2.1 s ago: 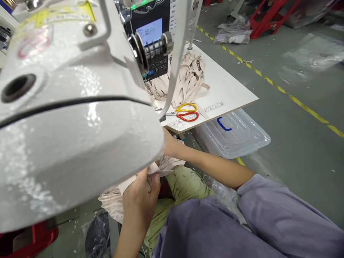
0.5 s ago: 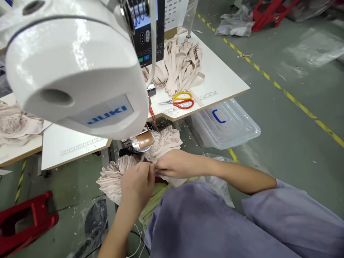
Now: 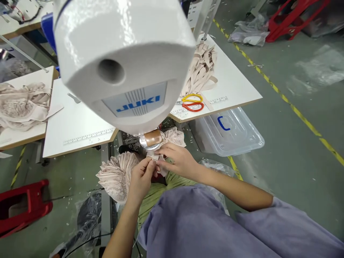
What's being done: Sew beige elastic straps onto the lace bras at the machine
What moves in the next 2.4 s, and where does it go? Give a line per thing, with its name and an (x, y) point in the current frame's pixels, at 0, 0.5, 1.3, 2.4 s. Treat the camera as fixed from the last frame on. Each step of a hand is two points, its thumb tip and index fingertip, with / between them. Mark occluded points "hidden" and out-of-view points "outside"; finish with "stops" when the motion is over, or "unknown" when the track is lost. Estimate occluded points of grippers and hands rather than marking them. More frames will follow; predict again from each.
red and yellow scissors: (189, 103) (189, 103) (180, 166) (168, 169)
beige lace bra: (169, 147) (169, 144) (165, 149) (161, 151)
left hand: (154, 160)/(158, 170) (155, 155)/(155, 165) (151, 159)/(153, 166) (146, 160)/(146, 169)
right hand: (158, 161)/(155, 153) (166, 148)/(161, 148) (188, 174)/(180, 163) (171, 173)/(166, 164)

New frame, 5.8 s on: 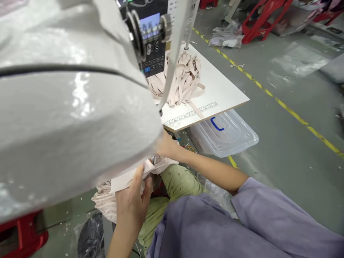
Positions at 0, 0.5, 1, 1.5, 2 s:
beige lace bra: (153, 165) (156, 160) (160, 157) (175, 158) (192, 161)
left hand: (148, 178)/(144, 160) (149, 177)/(145, 160) (153, 175)/(149, 157) (166, 181)/(141, 164) (184, 201)/(192, 181)

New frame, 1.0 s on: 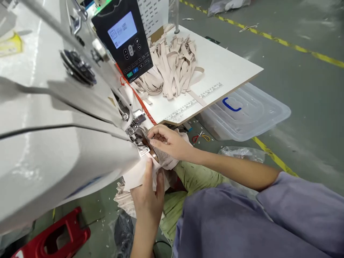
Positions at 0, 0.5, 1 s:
beige lace bra: (160, 158) (176, 156) (193, 157)
left hand: (158, 175)/(149, 159) (171, 179)/(143, 167) (189, 198)/(192, 178)
right hand: (152, 142)/(149, 139) (159, 158)/(158, 152) (192, 185)/(189, 188)

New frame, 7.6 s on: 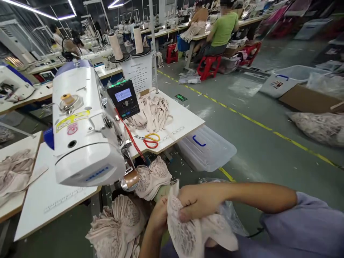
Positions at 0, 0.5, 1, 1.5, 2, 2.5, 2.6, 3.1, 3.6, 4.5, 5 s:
beige lace bra: (196, 228) (174, 197) (150, 190) (146, 194) (148, 195) (145, 196) (145, 197) (143, 205) (143, 196) stops
beige elastic strap: hidden hidden (158, 140) (142, 168) (142, 170) (140, 172) hidden hidden hidden hidden hidden
right hand: (182, 222)/(189, 230) (151, 126)/(154, 126) (153, 138)/(156, 139) (140, 164)/(142, 166) (140, 165)/(143, 166) (130, 162)/(132, 164) (129, 163)/(130, 163) (129, 163)/(130, 165) (130, 163)/(127, 165) (131, 162)/(129, 164) (129, 162)/(130, 163)

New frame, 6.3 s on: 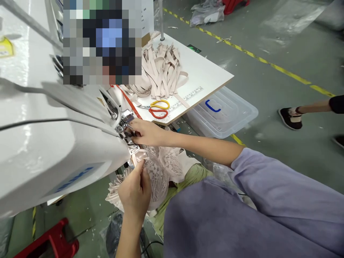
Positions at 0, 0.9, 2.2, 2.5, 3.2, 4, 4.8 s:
beige lace bra: (164, 170) (161, 166) (157, 167) (157, 166) (163, 175) (180, 170) (207, 169)
beige elastic strap: hidden hidden hidden hidden (136, 161) (222, 177) (288, 137)
left hand: (143, 170)/(142, 161) (155, 167)/(143, 155) (126, 169)/(130, 170) (128, 167)/(134, 176) (140, 169)/(142, 168) (163, 172)/(165, 166) unknown
right hand: (132, 137)/(132, 138) (132, 138)/(130, 137) (127, 137)/(124, 138) unknown

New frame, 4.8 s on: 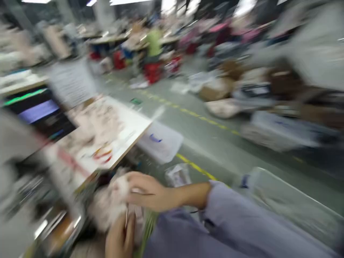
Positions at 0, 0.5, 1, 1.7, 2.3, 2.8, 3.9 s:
beige lace bra: (116, 204) (121, 202) (124, 200) (99, 224) (97, 226) (101, 219) (90, 233)
beige elastic strap: (166, 162) (179, 147) (141, 169) (101, 239) (91, 255) hidden (83, 240)
right hand: (122, 206)/(121, 205) (177, 121)/(180, 127) (133, 159)/(134, 158) (100, 243)/(103, 243) outside outside (82, 235)/(87, 237)

